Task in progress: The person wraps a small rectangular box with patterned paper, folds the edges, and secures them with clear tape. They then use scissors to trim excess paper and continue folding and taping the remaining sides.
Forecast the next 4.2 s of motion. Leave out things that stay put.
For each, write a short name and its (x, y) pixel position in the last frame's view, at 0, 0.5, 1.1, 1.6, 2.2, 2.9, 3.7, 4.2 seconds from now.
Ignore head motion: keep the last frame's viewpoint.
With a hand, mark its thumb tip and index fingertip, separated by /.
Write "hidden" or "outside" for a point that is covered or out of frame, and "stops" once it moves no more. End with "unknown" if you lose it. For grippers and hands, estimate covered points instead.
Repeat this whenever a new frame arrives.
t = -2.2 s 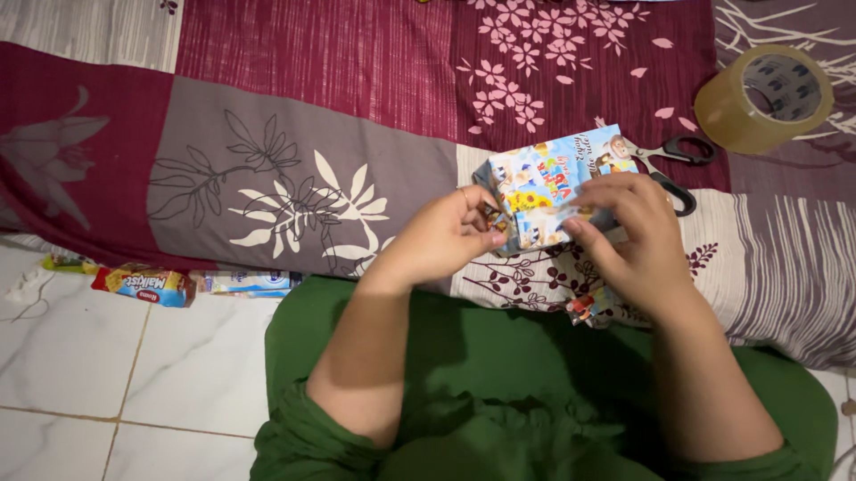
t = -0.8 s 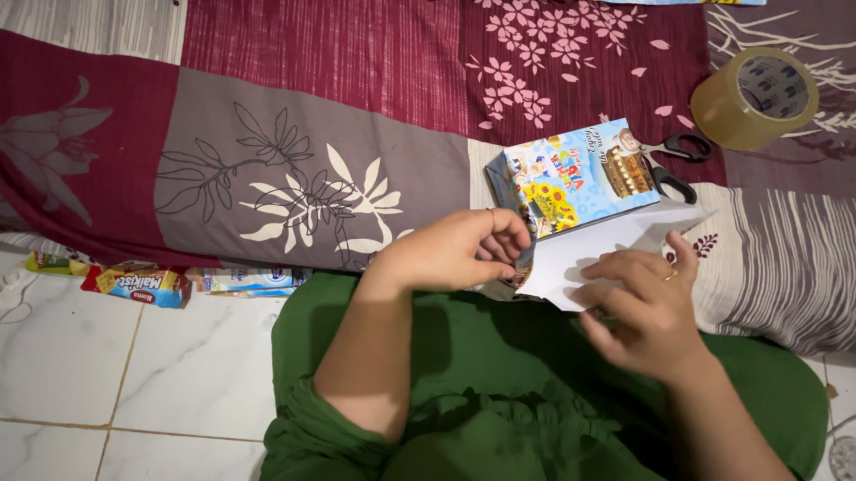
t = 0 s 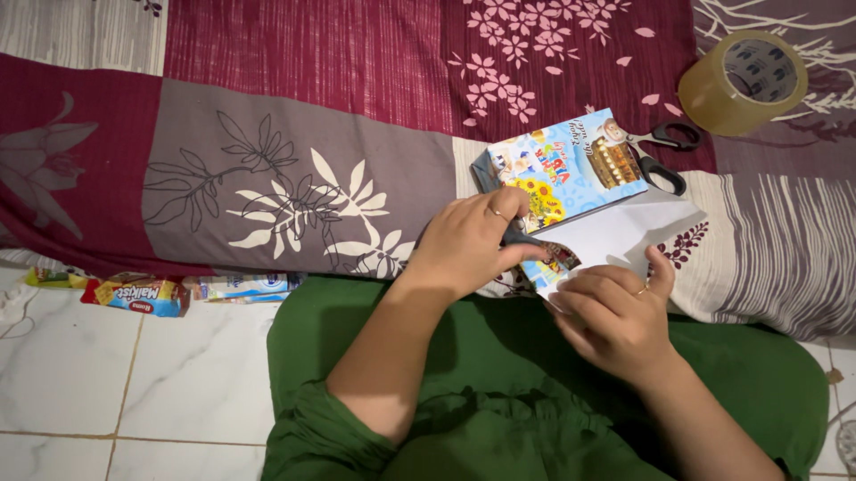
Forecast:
left hand: (543, 258)/(516, 211) (550, 239)/(550, 206) (545, 242)/(558, 203) (551, 236)/(558, 191) (549, 237)/(556, 187) (546, 237)/(560, 183) (556, 231)/(554, 195) (557, 244)/(556, 206)
right hand: (555, 303)/(559, 300) (562, 281)/(579, 272) (551, 278)/(559, 255) (565, 260)/(579, 231) (551, 266)/(561, 246) (550, 265)/(562, 244) (586, 236)/(581, 224) (581, 220)/(587, 208)

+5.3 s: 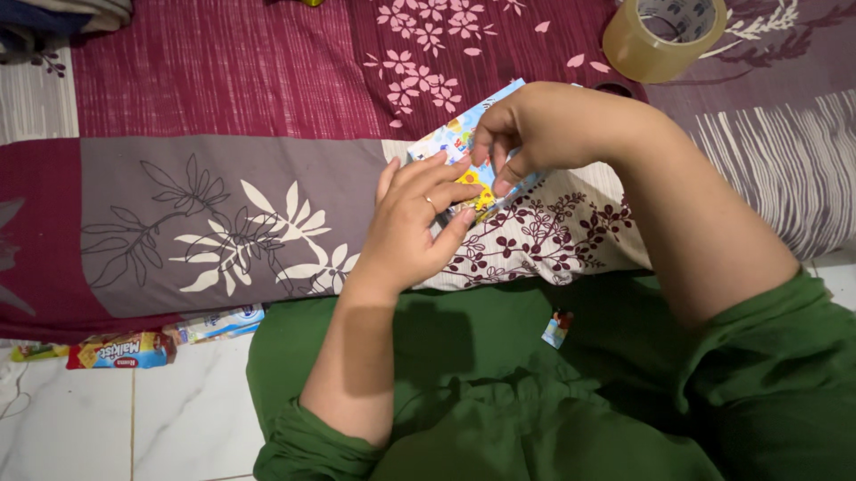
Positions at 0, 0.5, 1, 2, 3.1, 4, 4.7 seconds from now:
small box in blue patterned wrapping paper: (477, 155) (482, 157) (498, 158) (492, 160) (485, 159) (478, 143) (479, 135)
left hand: (468, 216)/(474, 196) (453, 215)/(475, 192) (432, 225)/(466, 180) (437, 211)/(466, 175) (446, 253)/(436, 242) (432, 212)/(404, 163) (426, 171)/(413, 156)
right hand: (502, 193)/(484, 168) (503, 197)/(484, 159) (534, 256)/(535, 229) (460, 290)/(462, 268) (488, 257)/(485, 227) (485, 176)/(500, 166) (477, 170)/(492, 155)

